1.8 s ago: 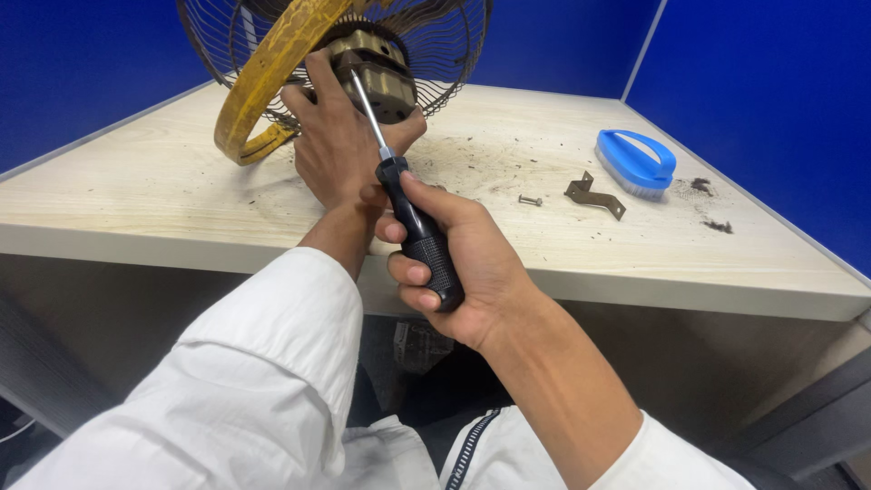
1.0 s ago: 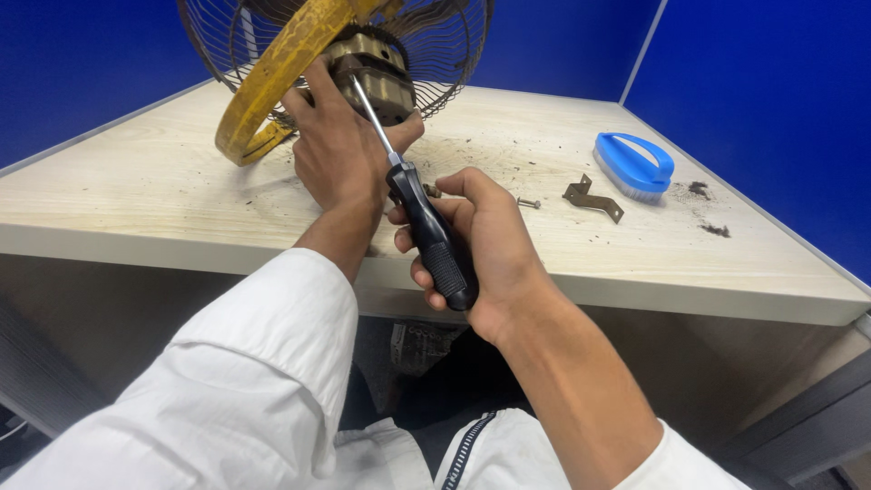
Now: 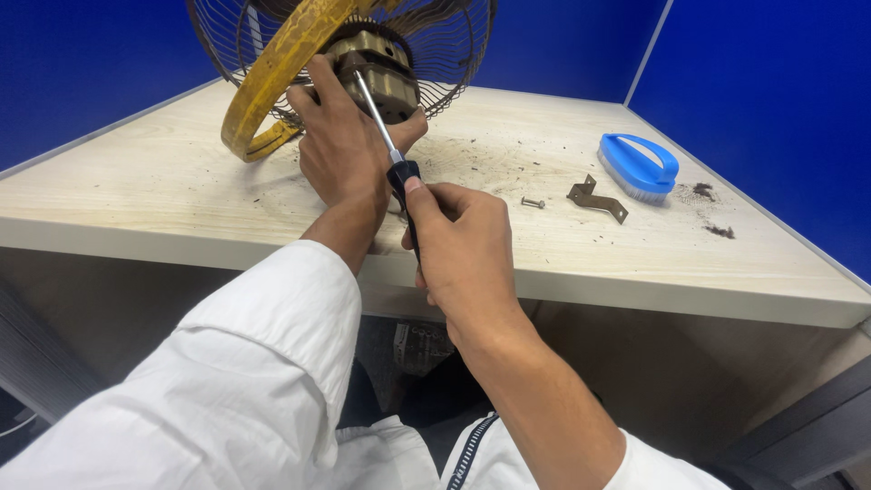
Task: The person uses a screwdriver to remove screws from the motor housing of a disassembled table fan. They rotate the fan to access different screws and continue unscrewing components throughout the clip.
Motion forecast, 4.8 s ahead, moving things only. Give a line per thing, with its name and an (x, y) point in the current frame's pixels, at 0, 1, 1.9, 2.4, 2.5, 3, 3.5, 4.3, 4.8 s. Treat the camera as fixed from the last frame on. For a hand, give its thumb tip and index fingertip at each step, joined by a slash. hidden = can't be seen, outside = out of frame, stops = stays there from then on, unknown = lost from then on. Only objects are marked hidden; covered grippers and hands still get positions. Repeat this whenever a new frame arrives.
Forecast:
black-handled screwdriver: (401, 177) (451, 204) (403, 183) (408, 183) (408, 183) (410, 183) (418, 187) (447, 182) (458, 186)
yellow table fan with wire guard: (361, 57) (344, 48) (314, 40) (319, 43) (319, 42) (322, 45) (327, 58) (341, 66) (349, 67)
left hand: (418, 119)/(317, 52) (398, 96)/(305, 53) (364, 63)/(286, 63) (370, 69)/(287, 66) (370, 69)/(288, 66) (369, 69)/(293, 68) (320, 62)/(354, 83) (330, 60)/(379, 88) (340, 63)/(381, 91)
right hand: (408, 181)/(393, 218) (465, 200)/(427, 222) (407, 198)/(386, 217) (412, 199)/(389, 215) (412, 199)/(389, 215) (414, 197)/(390, 217) (414, 202)/(402, 232) (470, 169)/(431, 198) (467, 171)/(450, 216)

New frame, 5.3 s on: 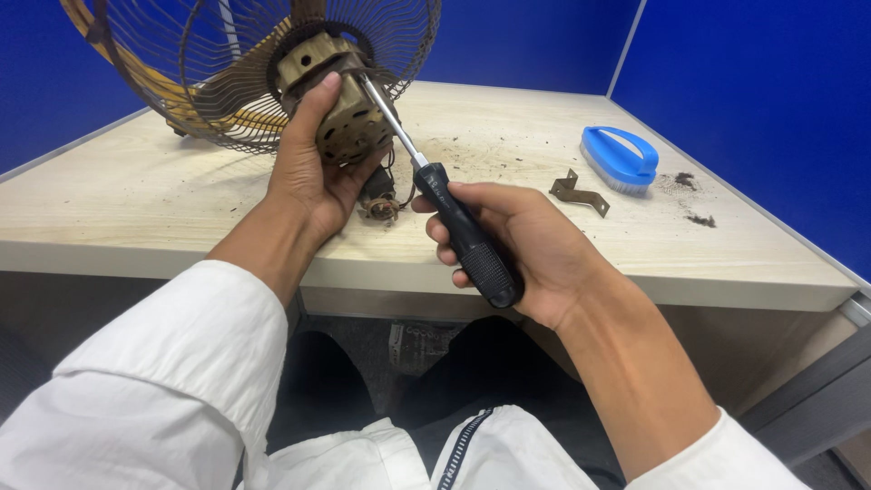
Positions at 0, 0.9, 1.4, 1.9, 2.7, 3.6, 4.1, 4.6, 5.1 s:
black-handled screwdriver: (435, 186) (448, 178) (434, 190) (443, 186) (485, 187) (566, 131) (531, 174) (538, 150) (521, 148)
yellow table fan with wire guard: (317, 65) (319, 67) (316, 70) (318, 68) (319, 71) (356, 79) (374, 92) (379, 108) (378, 97)
left hand: (334, 83)/(356, 98) (344, 86)/(365, 103) (342, 89)/(363, 101) (343, 88)/(364, 104) (297, 69)/(343, 87) (397, 119)/(357, 86) (391, 158)/(364, 104) (346, 216)/(341, 178) (341, 69)/(333, 107)
right hand: (459, 180)/(421, 208) (436, 186)/(438, 216) (452, 175)/(437, 218) (435, 199)/(444, 234) (486, 216)/(489, 208) (607, 91)/(557, 147) (516, 132)/(512, 157) (505, 154)/(511, 166) (493, 157)/(513, 153)

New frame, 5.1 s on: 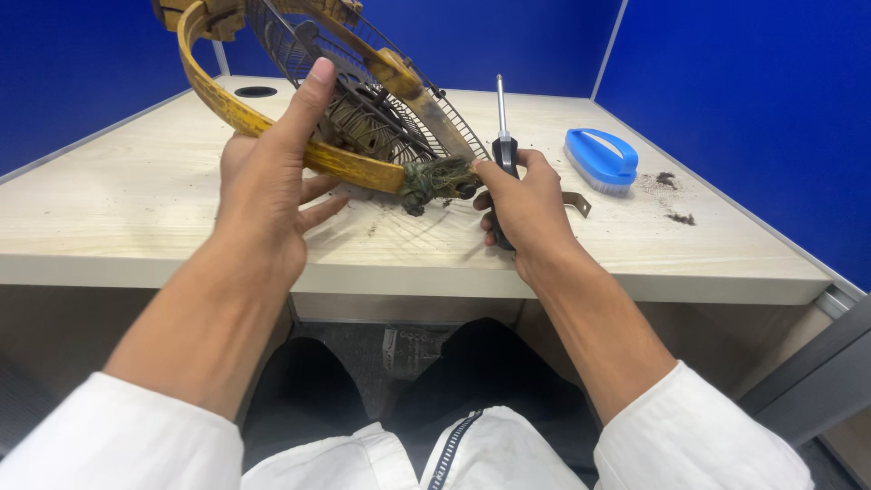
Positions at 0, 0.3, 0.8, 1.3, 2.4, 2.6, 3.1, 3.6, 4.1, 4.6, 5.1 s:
black-handled screwdriver: (505, 152) (492, 146) (437, 138) (398, 148) (407, 150) (407, 151) (421, 150) (424, 150) (413, 162) (394, 199) (397, 202)
yellow table fan with wire guard: (365, 106) (366, 96) (364, 96) (374, 99) stops
left hand: (327, 82)/(322, 116) (303, 37)/(244, 87) (286, 72)/(244, 130) (320, 88)/(284, 114) (231, 98)/(254, 109) (238, 95)/(270, 105) (266, 114)/(263, 91) (262, 109)/(249, 70) (280, 116)/(253, 76) (261, 118)/(263, 123) (271, 118)/(277, 122)
right hand: (478, 162)/(498, 158) (471, 149)/(473, 172) (412, 150)/(430, 185) (386, 177)/(404, 182) (384, 186)/(411, 206) (388, 192)/(417, 211) (409, 196)/(442, 210) (414, 193)/(445, 211) (414, 202)/(442, 216) (402, 231)/(422, 230) (404, 233)/(422, 234)

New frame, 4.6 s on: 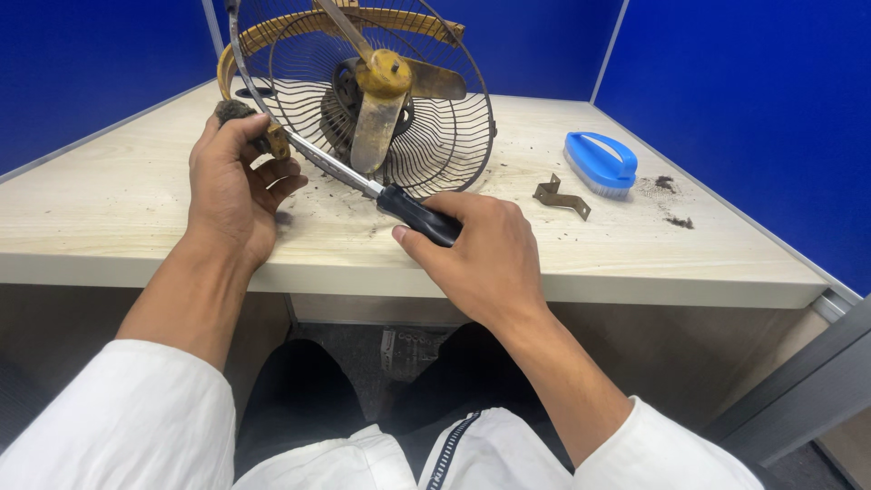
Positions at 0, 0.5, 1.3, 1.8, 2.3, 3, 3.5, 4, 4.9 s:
black-handled screwdriver: (393, 200) (397, 203) (393, 204) (384, 204) (375, 184) (381, 207) (391, 196) (397, 209) (405, 205)
left hand: (260, 117)/(262, 122) (270, 118)/(276, 121) (265, 117)/(274, 123) (266, 118)/(275, 123) (277, 119)/(277, 128) (283, 122)/(270, 110) (290, 122)/(294, 135) stops
right hand: (401, 232)/(421, 232) (403, 234)/(421, 235) (404, 237)/(417, 238) (410, 198)/(400, 241) (395, 194)/(410, 209) (403, 199)/(394, 252) (401, 228)/(416, 217) (407, 210)/(430, 261) (394, 214)/(437, 249)

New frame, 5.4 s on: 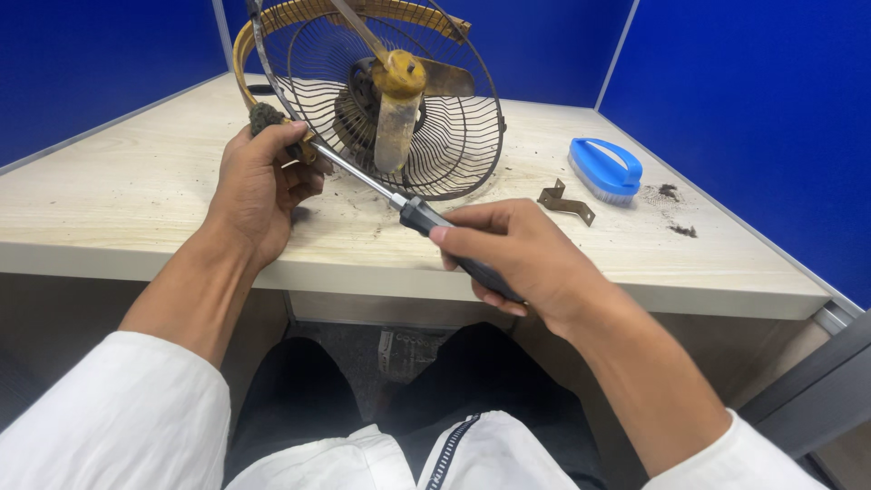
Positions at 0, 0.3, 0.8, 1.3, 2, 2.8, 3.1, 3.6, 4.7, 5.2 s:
left hand: (301, 123)/(304, 133) (304, 124)/(303, 133) (306, 124)/(305, 135) (298, 122)/(299, 134) (302, 122)/(302, 135) (290, 114)/(309, 131) (278, 112)/(303, 128) (278, 99)/(330, 127) (280, 104)/(309, 125) (272, 103)/(299, 129)
right hand: (437, 233)/(437, 246) (479, 196)/(451, 229) (480, 218)/(443, 264) (438, 236)/(472, 214) (479, 225)/(449, 277) (478, 213)/(460, 227) (437, 247)/(446, 205) (458, 221)/(446, 258) (458, 223)/(456, 271) (460, 201)/(463, 247)

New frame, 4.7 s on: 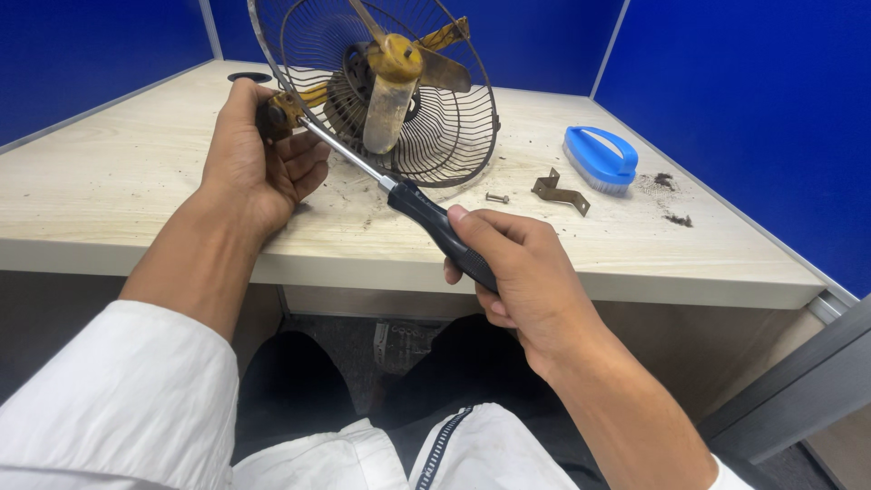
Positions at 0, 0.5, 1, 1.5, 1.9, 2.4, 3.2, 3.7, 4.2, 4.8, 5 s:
black-handled screwdriver: (404, 197) (406, 191) (403, 195) (392, 187) (393, 188) (416, 155) (421, 180) (401, 178) (410, 196) (411, 191) (410, 181)
yellow table fan with wire guard: (381, 82) (379, 79) (375, 79) (363, 68) (355, 65) stops
left hand: (269, 88)/(299, 111) (260, 88)/(289, 115) (265, 95)/(295, 114) (252, 96)/(290, 115) (249, 98)/(282, 118) (254, 100)/(289, 122) stops
right hand: (455, 211)/(453, 260) (456, 189)/(460, 236) (463, 193)/(453, 236) (412, 208)/(426, 187) (461, 160)/(434, 241) (471, 140)/(462, 172) (468, 216)/(481, 180) (424, 215)/(465, 180) (498, 181)/(441, 250) (468, 189)/(475, 246) (456, 224)/(465, 185)

